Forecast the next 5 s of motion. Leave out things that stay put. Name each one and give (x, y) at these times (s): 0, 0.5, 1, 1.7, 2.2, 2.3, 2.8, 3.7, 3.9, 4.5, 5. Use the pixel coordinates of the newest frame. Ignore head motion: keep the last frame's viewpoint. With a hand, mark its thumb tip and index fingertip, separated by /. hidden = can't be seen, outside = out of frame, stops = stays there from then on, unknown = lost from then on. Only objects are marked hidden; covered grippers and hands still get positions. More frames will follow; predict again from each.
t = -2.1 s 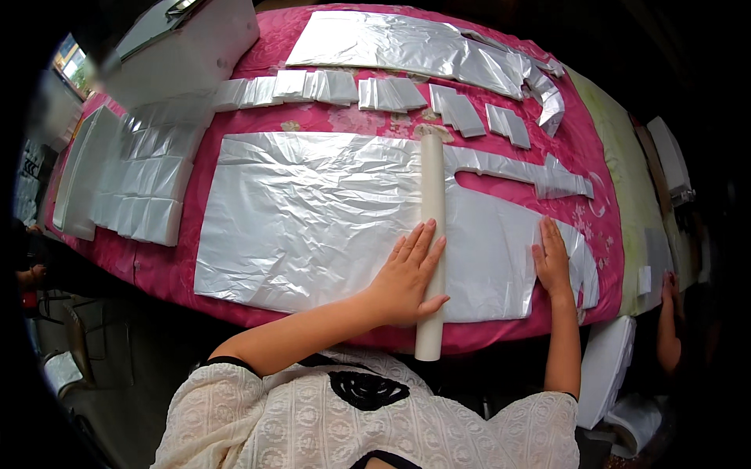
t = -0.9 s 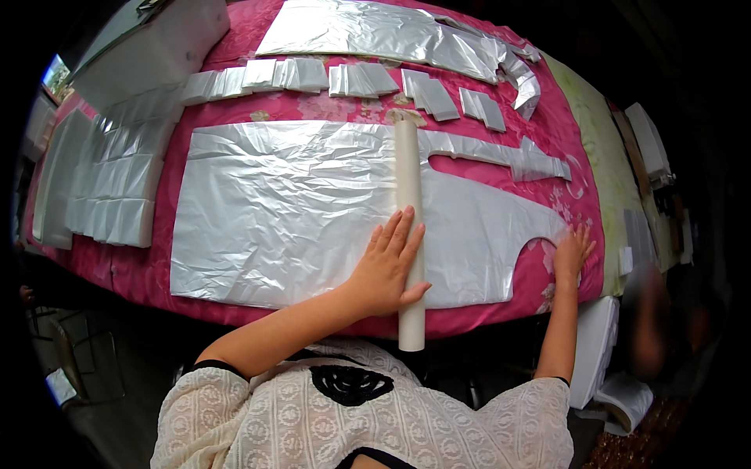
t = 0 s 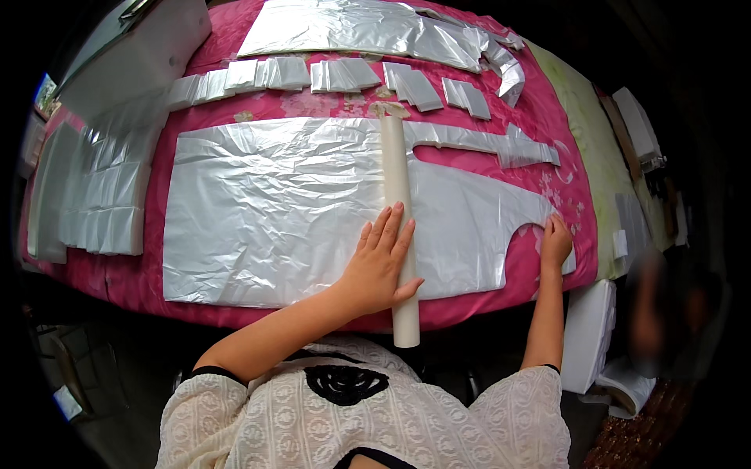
white plastic pipe: (399, 227) (399, 227) (399, 227) (402, 242) stops
translucent plastic bag: (337, 209) (329, 210) (299, 216) (292, 212) (291, 213) (292, 213) (291, 212) (294, 200) (290, 210) (285, 211) (278, 212)
left hand: (416, 281)/(408, 221) (414, 255)/(412, 227) (269, 241)/(272, 245) (199, 201)/(207, 182) (385, 260)/(388, 216) (386, 261)/(390, 217) unknown
right hand: (550, 221)/(554, 215) (427, 246)/(433, 233) (393, 323)/(425, 308) (403, 338)/(414, 329) (404, 342)/(415, 335) (402, 343)/(416, 337) (416, 142)/(407, 154) (232, 235)/(229, 191) (201, 277)/(193, 233) (418, 157)/(417, 135) (424, 224)/(429, 181)

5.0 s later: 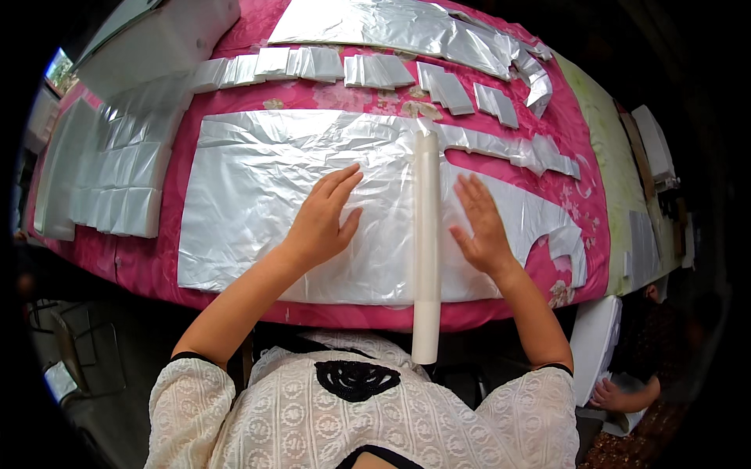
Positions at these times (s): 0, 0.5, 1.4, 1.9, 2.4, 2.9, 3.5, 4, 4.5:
white plastic pipe: (427, 244) (322, 242) (219, 230) (191, 236) (208, 227) (231, 219) (266, 222) (291, 268) (290, 274)
translucent plastic bag: (305, 204) (261, 207) (236, 202) (212, 194) (241, 166) (251, 165) (282, 177) (308, 230) (307, 238)
left hand: (354, 211)/(363, 174) (247, 249)/(240, 212) (245, 328)/(214, 297) (220, 351)/(237, 306) (232, 330)/(271, 308) (262, 306)/(274, 291) (266, 270)/(280, 272) (277, 323)/(283, 329) (281, 331)/(283, 328)
right hand: (449, 227)/(457, 185) (301, 271)/(277, 239) (214, 238)/(199, 214) (179, 201)/(199, 170) (201, 161)/(211, 150) (213, 188)/(231, 165) (248, 201)/(263, 186) (374, 125)/(371, 127) (337, 162)/(342, 168)

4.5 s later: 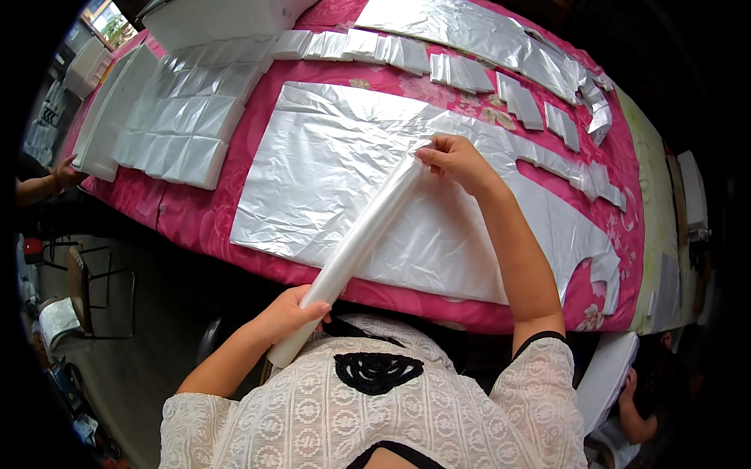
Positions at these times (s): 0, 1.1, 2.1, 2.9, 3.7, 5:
white plastic pipe: (352, 251) (371, 247) (404, 218) (423, 187) (431, 123) (430, 123)
translucent plastic bag: (374, 219) (429, 186) (413, 191) (411, 208) (409, 200) (400, 248)
left hand: (330, 306)/(330, 304) (326, 271)/(336, 234) (404, 320)/(411, 258) (408, 319)/(417, 264) (396, 310)/(414, 267) (370, 241)/(402, 209)
right hand: (417, 152)/(420, 158) (474, 122)/(472, 124) (434, 241)/(426, 210) (461, 204)/(446, 175) (447, 161)/(440, 131) (424, 225)/(410, 206)

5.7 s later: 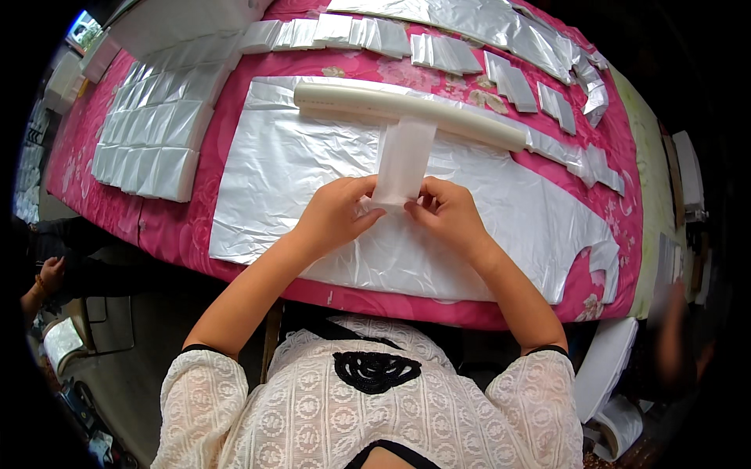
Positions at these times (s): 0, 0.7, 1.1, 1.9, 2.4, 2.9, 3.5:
translucent plastic bag: (401, 166) (393, 228) (398, 154) (386, 257) (397, 162) (399, 166) (401, 171)
left hand: (380, 212)/(384, 178) (371, 218)/(384, 190) (390, 217)/(392, 168) (363, 241)/(390, 220) (370, 190)/(366, 151) unknown
right hand: (410, 206)/(410, 193) (412, 217)/(402, 205) (407, 181)/(414, 194) (411, 236)/(396, 218) (412, 187)/(411, 197) (407, 196)/(414, 192) (424, 181)/(407, 159)

